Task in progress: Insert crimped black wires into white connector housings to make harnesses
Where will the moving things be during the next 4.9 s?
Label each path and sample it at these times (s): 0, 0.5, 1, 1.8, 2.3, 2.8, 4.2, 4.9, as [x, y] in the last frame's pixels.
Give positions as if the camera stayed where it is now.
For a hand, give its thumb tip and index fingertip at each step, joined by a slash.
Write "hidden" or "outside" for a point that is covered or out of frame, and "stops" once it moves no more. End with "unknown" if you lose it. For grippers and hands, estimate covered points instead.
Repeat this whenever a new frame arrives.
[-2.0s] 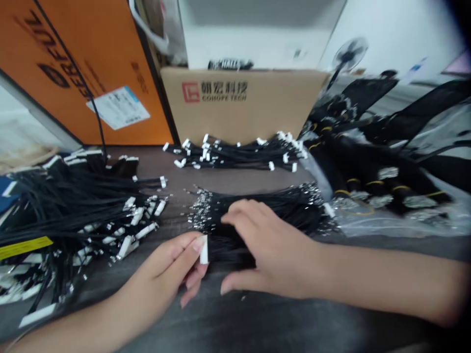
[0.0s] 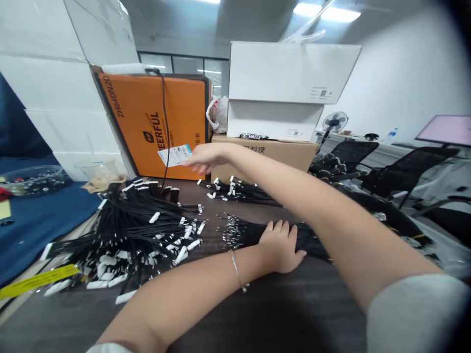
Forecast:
black wire harness with white connectors: hidden hidden [269, 191] [265, 241] [287, 288] [279, 279] [273, 280] [256, 277]
single crimped black wire: hidden hidden hidden hidden hidden hidden [271, 245] [284, 273]
left hand: [304, 253]/[303, 236] [300, 254]/[299, 240] [310, 256]/[307, 240] [238, 245]/[231, 268] [277, 284]/[257, 331] [272, 285]/[263, 319] [262, 290]/[259, 287] [256, 279]/[252, 274]
right hand: [179, 166]/[182, 165] [243, 190]/[241, 186] [258, 180]/[255, 176] [283, 234]/[295, 248] [294, 273]/[298, 282] [256, 254]/[259, 254] [261, 249]/[262, 258] [275, 278]/[279, 288]

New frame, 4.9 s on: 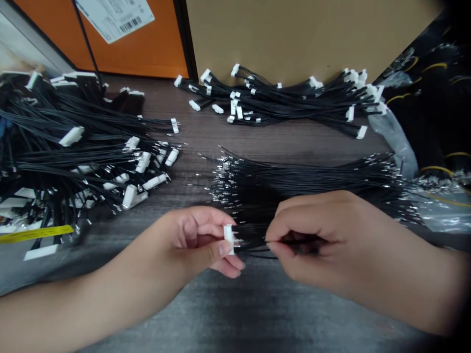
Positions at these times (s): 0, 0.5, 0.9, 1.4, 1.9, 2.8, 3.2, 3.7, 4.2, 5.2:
black wire harness with white connectors: [247, 242] [245, 242] [245, 241] [242, 241] [247, 242] [247, 245] [247, 245] [244, 245] [242, 245] [261, 252]
single crimped black wire: [298, 242] [292, 240] [292, 239] [286, 241] [284, 237] [285, 243] [284, 242] [280, 243] [275, 241] hidden
left hand: [244, 245]/[240, 238] [246, 247]/[236, 236] [243, 241]/[236, 229] [242, 244]/[237, 231] [242, 245]/[238, 230] [243, 246]/[242, 236] [255, 260]/[250, 239] [251, 248]/[249, 237] [255, 257]/[249, 240] [255, 264]/[248, 249]
right hand: [279, 242]/[285, 266] [271, 239]/[278, 263] [274, 238]/[279, 261] [264, 235]/[271, 261] [266, 241]/[277, 264] [272, 251]/[282, 272] [269, 247]/[280, 270] [258, 243]/[272, 266] [253, 238]/[259, 263] [284, 211]/[280, 232]

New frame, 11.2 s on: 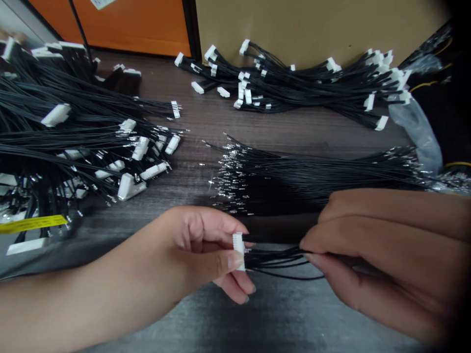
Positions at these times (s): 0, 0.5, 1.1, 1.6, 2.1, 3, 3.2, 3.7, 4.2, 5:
black wire harness with white connectors: [261, 257] [261, 257] [256, 256] [255, 257] [256, 259] [255, 257] [252, 257] [247, 255] [272, 258] [266, 251]
single crimped black wire: [298, 252] [297, 253] [271, 257] [269, 255] [268, 258] [262, 250] [259, 250] [251, 254] hidden hidden
left hand: [260, 261]/[253, 257] [260, 265]/[253, 260] [260, 266]/[260, 267] [264, 279]/[263, 269] [267, 270]/[262, 275] [256, 267]/[269, 266] [256, 268]/[268, 266] [259, 272]/[277, 281] [263, 275]/[256, 270] [254, 252]/[257, 249]
right hand: [323, 234]/[333, 288] [315, 256]/[333, 289] [258, 259]/[263, 254] [278, 245]/[275, 278] [279, 255]/[280, 282] [275, 247]/[275, 281] [271, 244]/[269, 278] [266, 253]/[263, 288] [272, 209]/[273, 218] [314, 240]/[306, 262]

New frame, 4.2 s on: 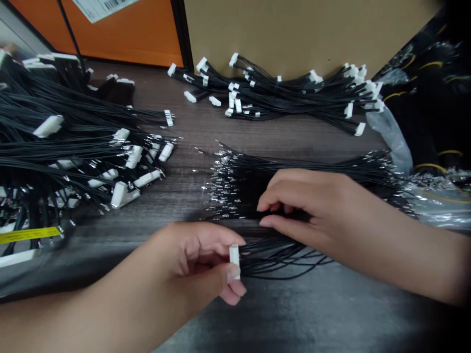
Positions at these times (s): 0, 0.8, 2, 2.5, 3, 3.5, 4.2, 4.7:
black wire harness with white connectors: [261, 259] [256, 253] [260, 257] [250, 255] [249, 254] [262, 258] [255, 255] [254, 253]
single crimped black wire: hidden hidden [258, 217] [261, 251] [258, 258] hidden hidden hidden
left hand: [253, 275]/[246, 271] [245, 254]/[247, 251] [256, 284]/[248, 266] [257, 276]/[260, 262] [257, 279]/[259, 267] [247, 269]/[246, 255] [258, 279]/[246, 267] [257, 279]/[243, 264]
right hand: [262, 212]/[264, 221] [301, 240]/[294, 261] [261, 210]/[264, 224] [282, 254]/[268, 274] [278, 272]/[265, 287] [254, 207]/[260, 222] unknown

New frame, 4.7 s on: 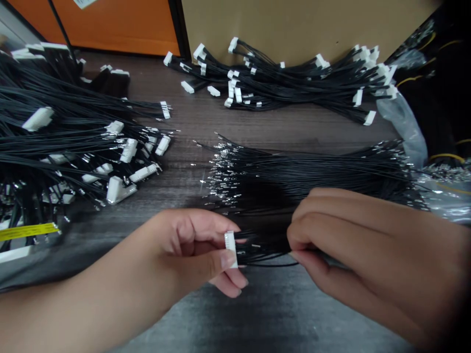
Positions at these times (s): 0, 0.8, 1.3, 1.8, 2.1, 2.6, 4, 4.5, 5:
single crimped black wire: hidden [268, 252] [261, 255] [264, 246] [264, 249] [258, 250] hidden hidden hidden
left hand: [257, 277]/[242, 262] [260, 268]/[261, 255] [262, 274]/[260, 255] [255, 265]/[258, 250] [255, 267]/[255, 246] [251, 273]/[252, 257] [252, 263]/[255, 258] [250, 266]/[258, 261] [243, 258]/[258, 264]

